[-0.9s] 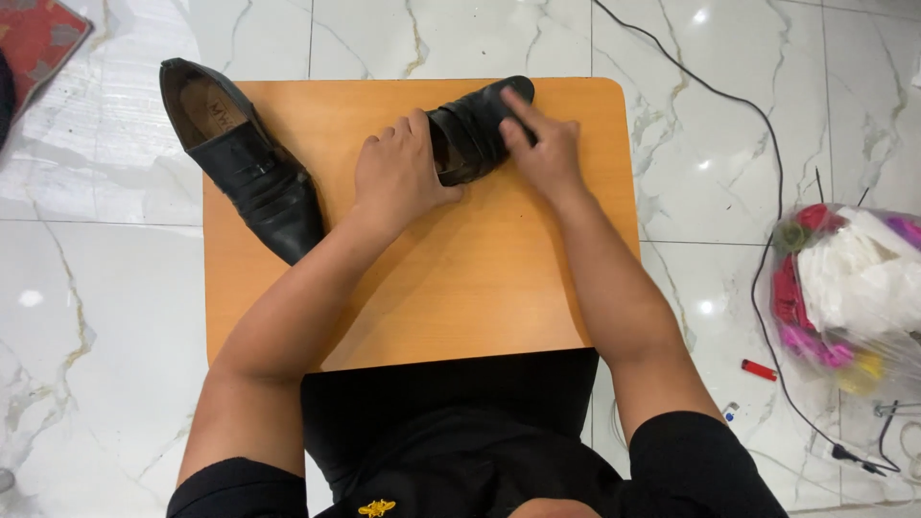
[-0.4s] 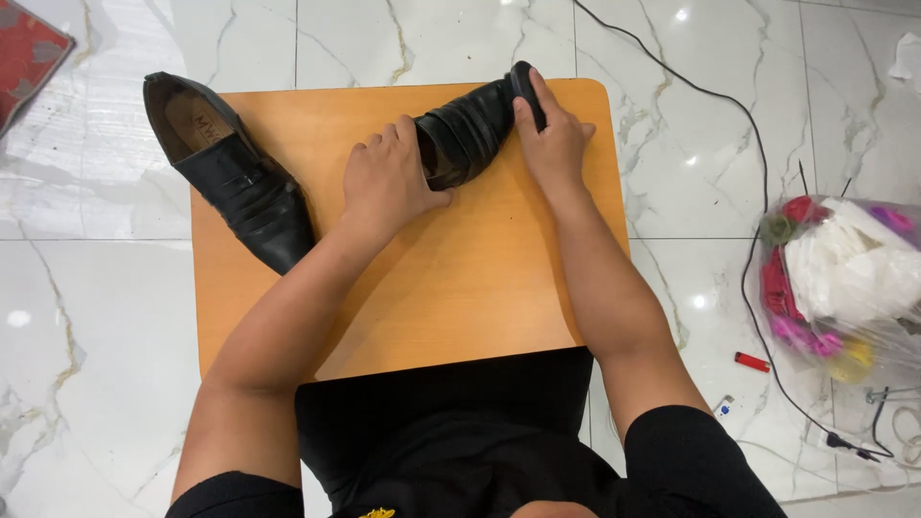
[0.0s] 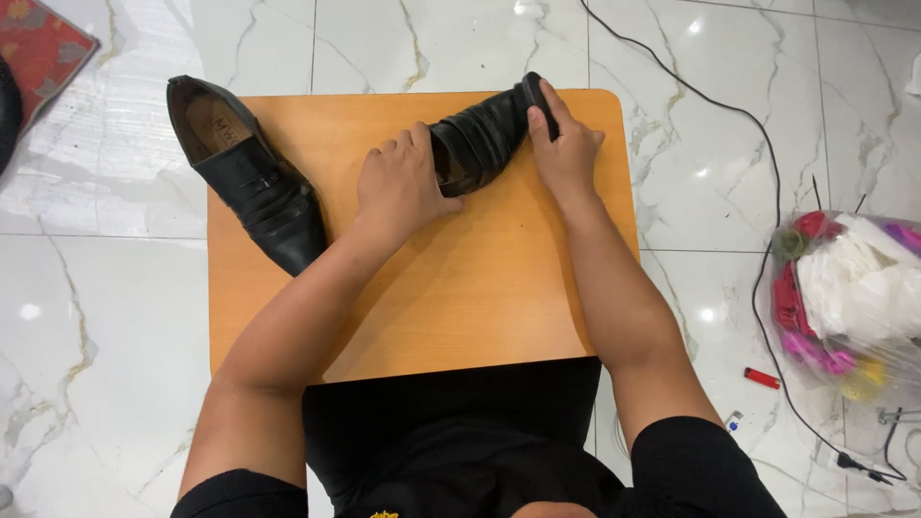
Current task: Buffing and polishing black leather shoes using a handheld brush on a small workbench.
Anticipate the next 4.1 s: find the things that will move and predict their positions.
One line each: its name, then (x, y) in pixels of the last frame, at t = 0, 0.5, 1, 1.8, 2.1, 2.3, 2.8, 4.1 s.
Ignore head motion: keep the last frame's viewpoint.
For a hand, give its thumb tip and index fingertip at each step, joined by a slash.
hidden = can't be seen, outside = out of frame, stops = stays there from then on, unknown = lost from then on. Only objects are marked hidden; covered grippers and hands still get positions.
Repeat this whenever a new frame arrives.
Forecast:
black oval shoe brush: (541, 107) (527, 112) (505, 128) (473, 157) (439, 221) (493, 131) (466, 163) (478, 170)
left hand: (465, 208)/(419, 155) (464, 208)/(419, 157) (462, 210)/(418, 157) (459, 206)/(421, 153) (438, 187)/(418, 154) (466, 207)/(420, 154) stops
right hand: (525, 118)/(531, 87) (523, 128)/(529, 92) (510, 143)/(505, 104) (470, 187)/(466, 137) (449, 241)/(427, 190) (489, 153)/(492, 108) (472, 179)/(471, 132) (480, 185)/(476, 153)

